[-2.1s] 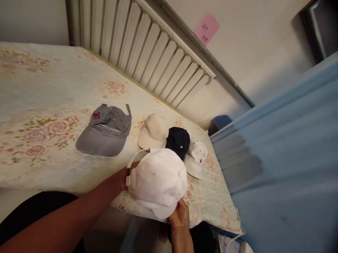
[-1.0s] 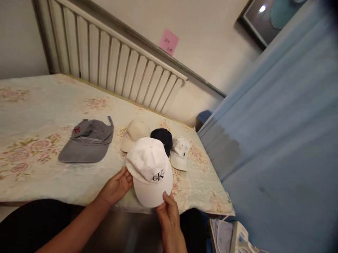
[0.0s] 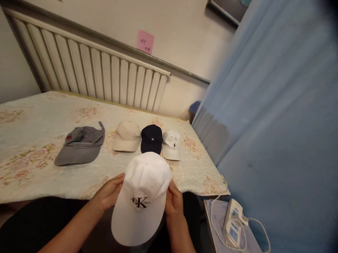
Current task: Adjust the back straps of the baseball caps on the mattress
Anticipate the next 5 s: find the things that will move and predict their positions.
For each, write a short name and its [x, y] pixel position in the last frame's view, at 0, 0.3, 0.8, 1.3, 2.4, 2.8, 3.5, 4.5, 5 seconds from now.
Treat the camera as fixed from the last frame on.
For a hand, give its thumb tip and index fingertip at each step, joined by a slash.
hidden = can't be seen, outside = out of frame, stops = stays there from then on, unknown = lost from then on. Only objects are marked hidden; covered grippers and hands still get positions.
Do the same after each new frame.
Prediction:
white CK baseball cap: [142, 196] [145, 196] [162, 174] [165, 161] [164, 164] stops
gray baseball cap: [81, 146] [81, 146] [81, 146] [81, 146] [81, 146] [81, 146] [80, 147] [91, 168] [91, 168]
left hand: [130, 178]/[135, 169] [134, 176]/[136, 169] [151, 159]/[152, 154] [154, 152]/[155, 149] [130, 170]/[130, 169] [109, 172]/[108, 172] [76, 161]/[76, 156] [103, 189]/[107, 193] unknown
right hand: [168, 181]/[167, 172] [168, 185]/[164, 180] [178, 170]/[177, 167] [177, 157]/[176, 156] [184, 173]/[186, 172] [149, 178]/[150, 178] [138, 180]/[137, 179] stops

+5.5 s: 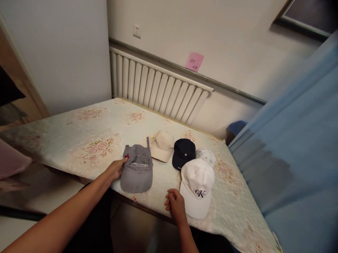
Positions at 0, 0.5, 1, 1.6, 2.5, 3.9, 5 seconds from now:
gray baseball cap: [137, 168] [142, 167] [143, 178] [146, 195] [144, 182] [138, 199] [139, 202]
left hand: [130, 159]/[131, 159] [139, 157]/[143, 153] [140, 159]/[149, 155] [150, 184]/[159, 180] [161, 158]/[160, 159] [147, 194]/[144, 193] [153, 192]/[152, 193]
right hand: [170, 194]/[168, 192] [170, 194]/[169, 192] [171, 194]/[170, 192] [171, 185]/[166, 176] [165, 192]/[165, 185] [165, 195]/[165, 184] [155, 191]/[157, 188]

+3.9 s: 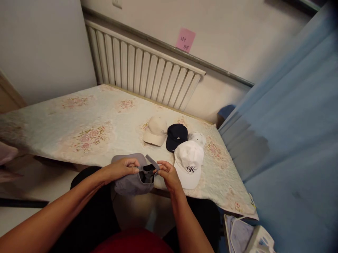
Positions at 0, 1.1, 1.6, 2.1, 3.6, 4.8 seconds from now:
left hand: [141, 171]/[138, 171] [146, 169]/[146, 171] [146, 173]/[145, 172] [147, 172]/[145, 171] [143, 169]/[143, 164] [146, 170]/[147, 167]
right hand: [158, 172]/[158, 163] [148, 168]/[150, 166] [147, 172]/[150, 169] [149, 168]/[152, 166] [155, 168]/[152, 171] [150, 168]/[150, 173]

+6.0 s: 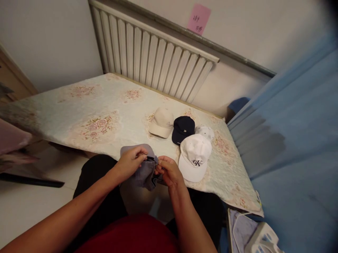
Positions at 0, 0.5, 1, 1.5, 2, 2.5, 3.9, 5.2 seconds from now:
left hand: [148, 156]/[149, 155] [153, 166]/[153, 166] [154, 168]/[153, 169] [156, 169]/[151, 170] [154, 171]/[151, 170] [155, 171]/[152, 173] stops
right hand: [158, 161]/[159, 161] [157, 164]/[154, 162] [156, 168]/[151, 163] [155, 168]/[155, 168] [156, 167]/[157, 168] [158, 168]/[158, 169] [157, 167]/[159, 166] [161, 170]/[158, 169]

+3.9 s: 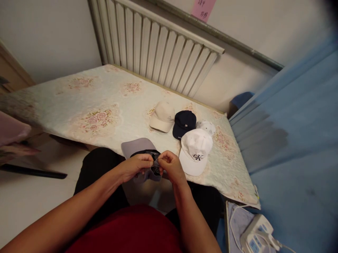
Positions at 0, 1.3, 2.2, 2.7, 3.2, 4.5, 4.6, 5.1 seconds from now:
left hand: [155, 163]/[151, 166] [157, 163]/[153, 166] [157, 164]/[153, 167] [157, 165]/[155, 168] [157, 166]/[155, 163] stops

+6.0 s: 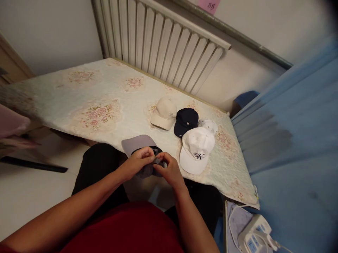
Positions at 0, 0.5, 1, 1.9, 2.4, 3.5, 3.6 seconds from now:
gray baseball cap: [144, 156] [144, 155] [143, 156] [144, 157] [145, 161] [149, 145] [149, 143]
left hand: [156, 157]/[153, 158] [155, 158]/[152, 159] [154, 160]/[149, 160] [154, 164]/[151, 168] [150, 157]/[147, 161] [142, 126]/[145, 126] [142, 125]/[146, 125]
right hand: [154, 166]/[156, 160] [156, 164]/[158, 158] [157, 166]/[157, 160] [158, 169]/[157, 170] [161, 162]/[162, 165] [169, 128]/[169, 132] [167, 125]/[167, 128]

